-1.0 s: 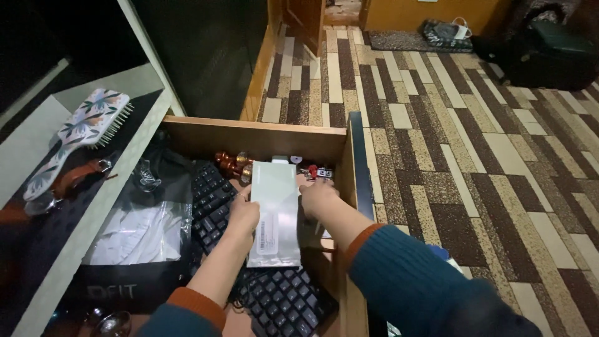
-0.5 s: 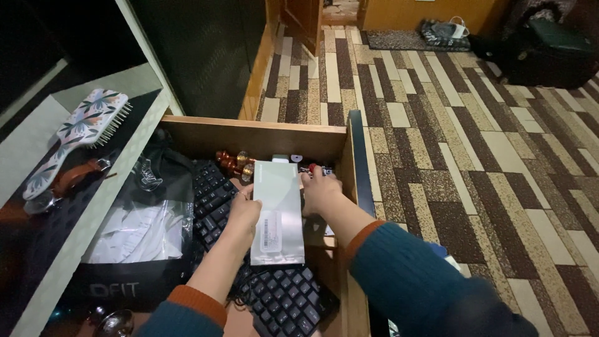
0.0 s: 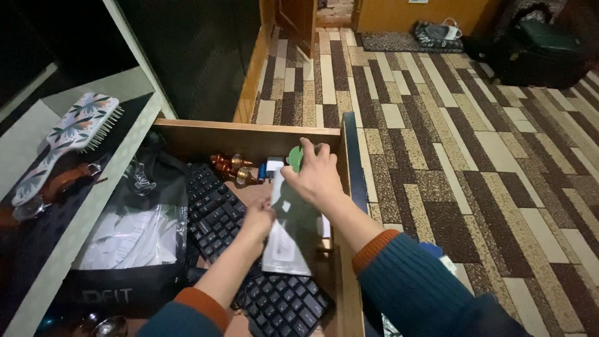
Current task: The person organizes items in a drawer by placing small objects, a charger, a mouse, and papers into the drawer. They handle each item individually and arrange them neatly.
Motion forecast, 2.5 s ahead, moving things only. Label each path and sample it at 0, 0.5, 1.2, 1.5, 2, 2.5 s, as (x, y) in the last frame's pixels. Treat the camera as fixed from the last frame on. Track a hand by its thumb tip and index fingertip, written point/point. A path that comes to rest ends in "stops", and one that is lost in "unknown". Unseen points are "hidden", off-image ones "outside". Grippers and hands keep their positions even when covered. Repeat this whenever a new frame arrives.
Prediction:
flat white plastic packet: (291, 225) (309, 232) (309, 227) stops
small round green object: (296, 157) (294, 163) (269, 198) (274, 204) stops
left hand: (282, 220)/(283, 201) (294, 238)/(287, 208) (266, 203)/(259, 188) (273, 213)/(266, 190) (280, 199)/(273, 181) (444, 163)/(442, 163)
right hand: (287, 170)/(304, 142) (284, 172)/(301, 150) (288, 191)/(279, 172) (291, 190)/(281, 175) (323, 140)/(308, 130) (461, 249)/(457, 240)

